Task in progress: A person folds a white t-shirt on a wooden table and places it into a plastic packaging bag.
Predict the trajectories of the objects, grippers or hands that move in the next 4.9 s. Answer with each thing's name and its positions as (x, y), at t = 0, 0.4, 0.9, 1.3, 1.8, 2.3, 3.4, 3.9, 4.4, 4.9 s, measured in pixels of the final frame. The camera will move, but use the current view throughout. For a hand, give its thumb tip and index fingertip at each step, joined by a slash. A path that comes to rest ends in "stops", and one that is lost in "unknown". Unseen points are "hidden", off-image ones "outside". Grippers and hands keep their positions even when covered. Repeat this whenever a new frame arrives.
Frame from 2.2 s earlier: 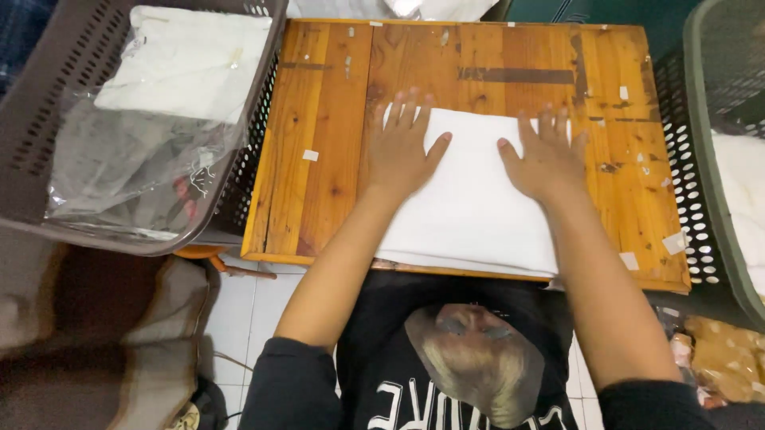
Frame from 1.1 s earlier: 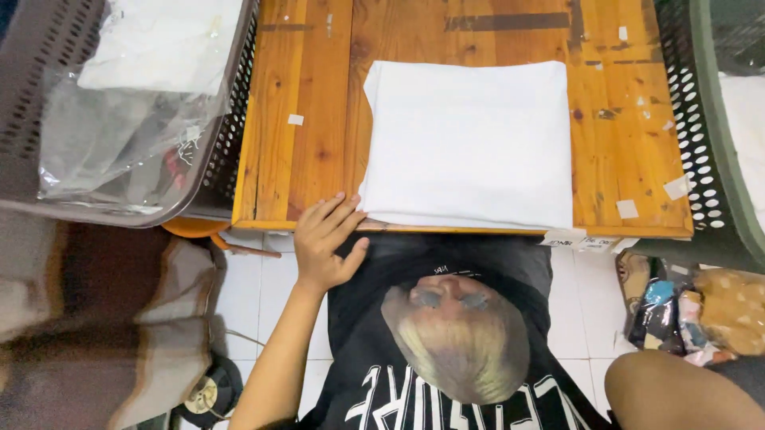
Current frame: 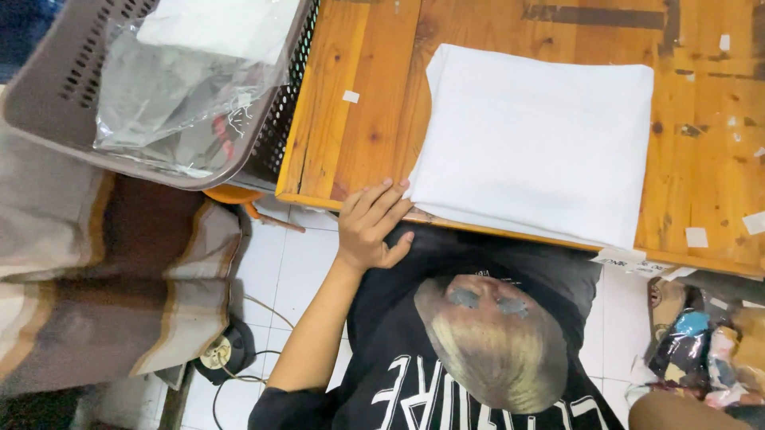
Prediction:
folded white t-shirt: (534, 143) (534, 143) (534, 143) (534, 143) (529, 146) (527, 151) hidden (604, 168) (605, 170) (616, 168)
clear plastic packaging bag: (191, 93) (191, 93) (191, 93) (191, 93) (263, 97) (285, 118) (296, 90) (303, 85) (305, 90) (310, 92)
left hand: (415, 232)/(412, 200) (416, 233)/(412, 198) (415, 229)/(415, 195) (293, 118)/(245, 72) (331, 162)/(338, 153) (385, 205)/(382, 196) (375, 171)/(359, 150) (376, 164)/(363, 151) (399, 180)/(373, 148) (542, 96)/(529, 68)
right hand: (477, 182)/(481, 188) (564, 380)/(573, 389) (637, 369)/(650, 394) (462, 258)/(470, 185) (455, 223)/(465, 174) (450, 236)/(466, 169) unknown

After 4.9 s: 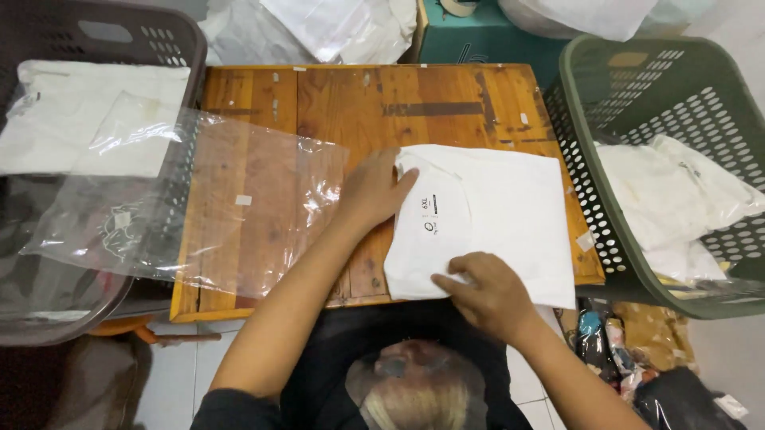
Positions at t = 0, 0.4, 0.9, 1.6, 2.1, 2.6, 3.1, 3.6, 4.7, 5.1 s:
left hand: (413, 178)/(399, 156) (411, 144)/(404, 137) (414, 141)/(402, 120) (468, 186)/(458, 150) (445, 228)/(436, 178) (428, 283)/(428, 278) (405, 295)/(395, 286) (422, 144)/(413, 129) (457, 178)/(458, 140) (457, 220)/(466, 164)
right hand: (450, 285)/(439, 276) (442, 283)/(429, 269) (506, 250)/(501, 223) (547, 183)/(559, 156) (572, 263)/(573, 231) (554, 294)/(553, 295) (551, 305)/(545, 306) (482, 258)/(484, 247) (540, 149)/(537, 140) (525, 158)/(528, 151)

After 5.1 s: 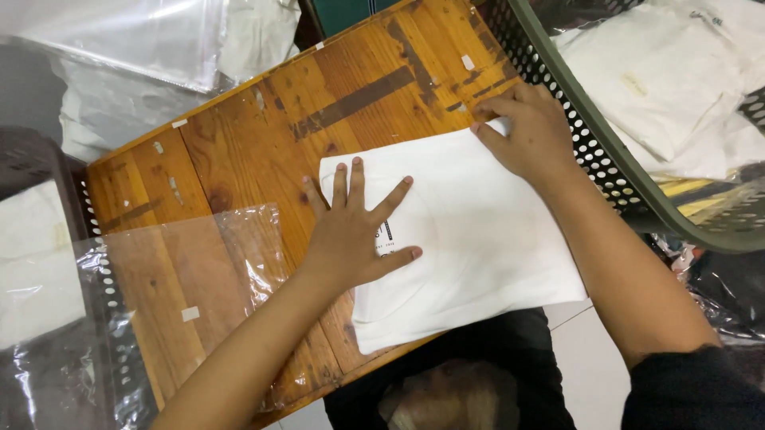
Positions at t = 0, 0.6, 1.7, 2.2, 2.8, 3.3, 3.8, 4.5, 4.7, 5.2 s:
folded white t-shirt: (454, 236) (452, 247) (464, 257) (467, 276) (445, 243) (443, 238) (412, 322) (356, 296) (355, 278) (332, 307)
clear plastic packaging bag: (149, 334) (149, 334) (149, 334) (149, 334) (146, 320) (140, 316) (147, 286) (144, 296) (148, 292) (159, 283)
left hand: (418, 256)/(406, 177) (436, 362)/(422, 293) (497, 349)/(493, 347) outside/(411, 420) (262, 401)/(252, 384) (232, 391)/(221, 395) (231, 371)/(194, 365) (215, 379)/(197, 372) (224, 369)/(202, 364) (242, 385)/(197, 377)
right hand: (480, 127)/(481, 115) (500, 287)/(490, 235) (592, 296)/(600, 269) (576, 297)/(598, 248) (380, 177)/(385, 154) (364, 187)/(393, 164) (317, 295)/(333, 288) (255, 262)/(273, 230) (254, 240)/(271, 197) (263, 284)/(238, 239)

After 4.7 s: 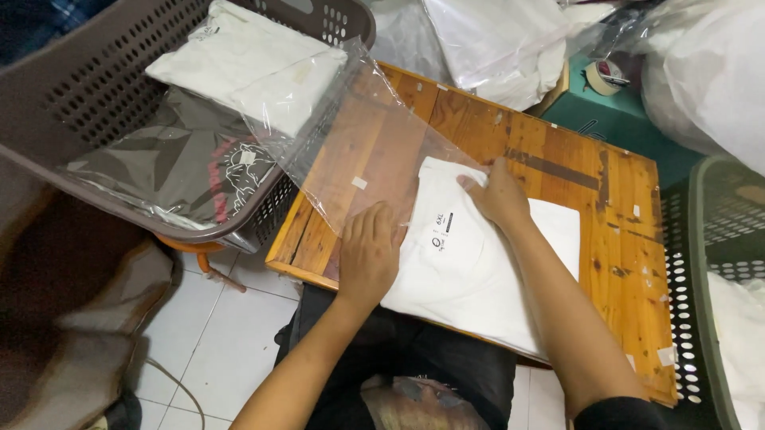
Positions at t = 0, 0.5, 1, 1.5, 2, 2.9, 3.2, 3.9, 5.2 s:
folded white t-shirt: (488, 259) (491, 255) (498, 257) (499, 253) (497, 254) (497, 247) (493, 245) (490, 249) (426, 309)
clear plastic packaging bag: (356, 148) (363, 150) (369, 153) (371, 147) (368, 147) (382, 144) (382, 146) (383, 143) (423, 184)
left hand: (403, 225)/(391, 210) (385, 249)/(374, 215) (381, 251)/(376, 218) (384, 251)/(376, 220) (386, 257)/(378, 231) (383, 250)/(384, 251) (380, 252)/(380, 256) (380, 250)/(380, 254) (352, 275)/(352, 277)
right hand: (460, 179)/(487, 168) (466, 203)/(486, 166) (417, 304)/(415, 274) (401, 292)/(404, 259) (400, 263)/(403, 248) (387, 265)/(394, 241) (387, 282)/(384, 248) (385, 282)/(381, 246) (476, 387)/(503, 340)

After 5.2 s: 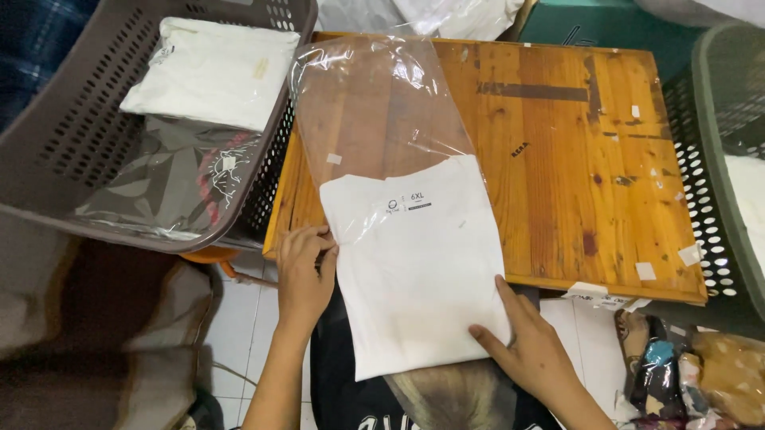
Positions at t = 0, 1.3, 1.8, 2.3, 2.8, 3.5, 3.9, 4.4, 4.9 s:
folded white t-shirt: (416, 265) (423, 254) (422, 252) (425, 242) (426, 238) (416, 239) (399, 218) (414, 218) (398, 206)
clear plastic packaging bag: (385, 143) (377, 164) (368, 158) (365, 154) (369, 152) (362, 155) stops
left hand: (334, 249)/(335, 250) (405, 354)/(432, 327) (367, 319)/(371, 310) (407, 287)/(383, 281) (418, 285)/(375, 237) (407, 268)/(378, 229) (413, 273)/(375, 233) (416, 278)/(352, 235) (415, 276)/(348, 231)
right hand: (476, 327)/(499, 278) (438, 379)/(456, 287) (466, 328)/(469, 296) (492, 304)/(480, 281) (493, 294)/(485, 272) (472, 298)/(467, 279) (450, 270)/(441, 255) (464, 268)/(461, 259) (434, 258)/(435, 249)

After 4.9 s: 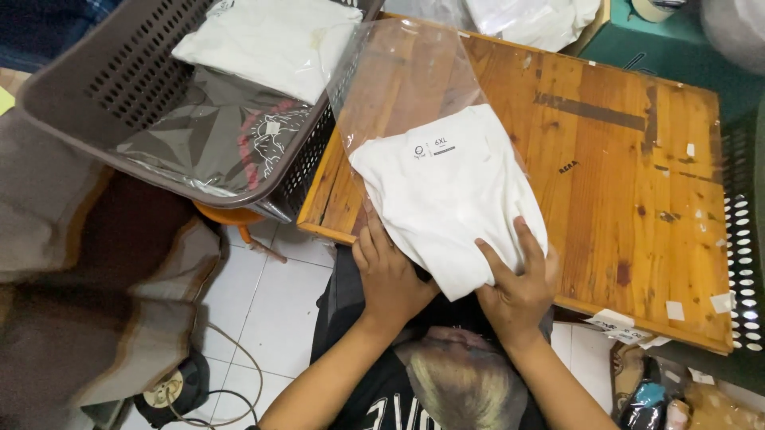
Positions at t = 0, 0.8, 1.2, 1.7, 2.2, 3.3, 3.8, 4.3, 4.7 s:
folded white t-shirt: (448, 197) (427, 166) (423, 156) (412, 131) (456, 188) (443, 154) (448, 172) (444, 170) (437, 172)
clear plastic packaging bag: (421, 137) (418, 134) (418, 136) (412, 128) (444, 166) (454, 171) (459, 186) (447, 183) (435, 183)
left hand: (447, 270)/(392, 213) (450, 272)/(389, 222) (456, 270)/(397, 224) (455, 271)/(394, 223) (454, 299)/(426, 261) (434, 315)/(440, 289) (473, 309)/(473, 311) (485, 305)/(474, 323) (483, 305)/(479, 315)
right hand: (475, 255)/(478, 246) (432, 237)/(445, 209) (431, 233)/(419, 206) (415, 208)/(403, 174) (478, 265)/(470, 240) (444, 236)/(432, 195) (446, 276)/(433, 227) (422, 229)/(405, 190) (403, 222)/(389, 198)

